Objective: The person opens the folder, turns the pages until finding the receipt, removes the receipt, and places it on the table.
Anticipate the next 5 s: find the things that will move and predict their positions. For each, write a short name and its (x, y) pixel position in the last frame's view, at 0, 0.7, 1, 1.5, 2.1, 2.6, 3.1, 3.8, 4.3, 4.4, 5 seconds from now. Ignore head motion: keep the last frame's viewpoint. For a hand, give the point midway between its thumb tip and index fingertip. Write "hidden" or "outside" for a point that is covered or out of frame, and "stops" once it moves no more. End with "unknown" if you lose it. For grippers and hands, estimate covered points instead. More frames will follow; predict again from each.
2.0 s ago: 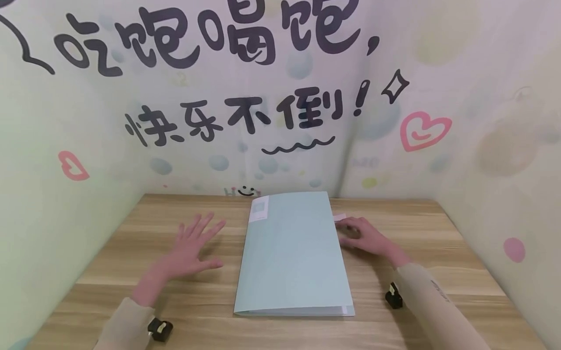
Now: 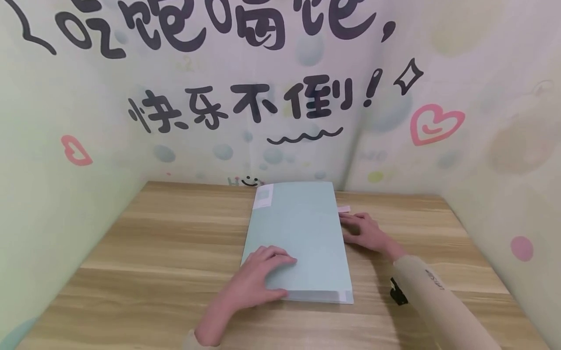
light blue folder: (296, 239) (292, 233) (285, 224) (260, 220) (238, 228) (231, 228) (227, 232) (225, 236) (226, 239) stops
left hand: (292, 278) (275, 272) (264, 267) (240, 261) (214, 257) (181, 230) (150, 228) (134, 250) (140, 261) (141, 263) (148, 270)

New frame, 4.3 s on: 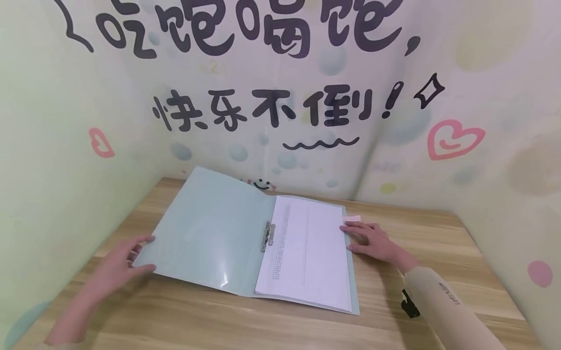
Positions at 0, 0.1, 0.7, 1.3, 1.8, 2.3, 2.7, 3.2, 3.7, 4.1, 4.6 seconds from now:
left hand: (154, 254) (155, 256) (161, 264) (192, 259) (190, 261) (178, 261) (175, 260) stops
right hand: (343, 236) (344, 236) (344, 236) (344, 237) (344, 236) (343, 236) (343, 228) (337, 211) stops

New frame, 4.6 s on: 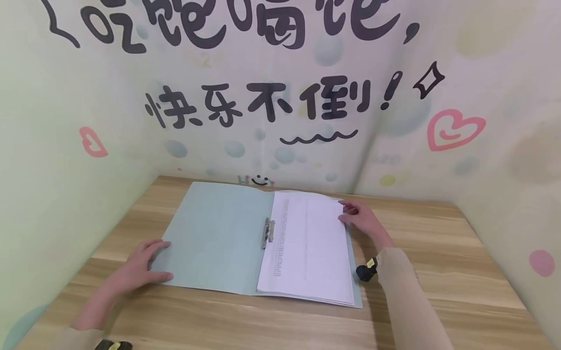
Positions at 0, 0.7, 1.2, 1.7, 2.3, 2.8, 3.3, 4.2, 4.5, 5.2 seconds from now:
white title page: (308, 246) (308, 246) (308, 245) (308, 243) (310, 236) (295, 229) (269, 226) (230, 236) (230, 239) (233, 240)
right hand: (338, 209) (336, 214) (336, 213) (337, 203) (330, 183) (300, 162) (260, 164) (225, 197) (224, 205) (222, 224)

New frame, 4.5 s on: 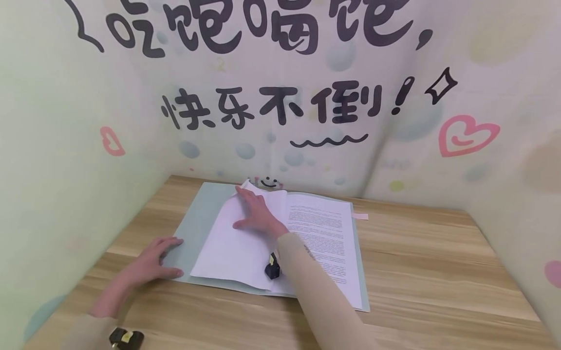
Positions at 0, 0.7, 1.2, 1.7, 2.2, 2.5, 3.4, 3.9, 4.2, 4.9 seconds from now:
left hand: (183, 257) (183, 258) (184, 257) (191, 254) (203, 260) (205, 266) stops
right hand: (234, 205) (231, 223) (232, 225) (233, 225) (232, 225) (232, 225) (259, 206) (315, 200) (337, 203) (345, 216)

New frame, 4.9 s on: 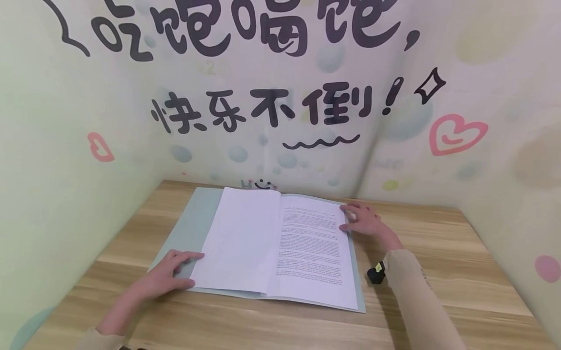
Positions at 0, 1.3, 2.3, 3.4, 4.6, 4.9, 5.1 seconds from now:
white page with dense text: (311, 249) (312, 251) (312, 249) (308, 240) (267, 234) (254, 235) (249, 234)
right hand: (339, 217) (340, 215) (342, 211) (331, 181) (266, 165) (248, 169) (239, 173)

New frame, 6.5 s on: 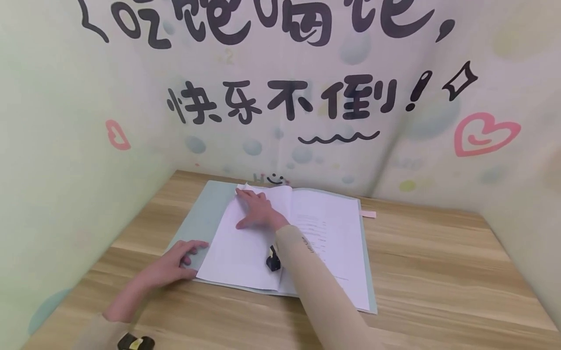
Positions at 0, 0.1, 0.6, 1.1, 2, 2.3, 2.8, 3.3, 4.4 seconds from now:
right hand: (235, 206) (235, 207) (236, 216) (235, 215) (303, 189) (331, 192) (356, 205) (356, 219) (356, 220)

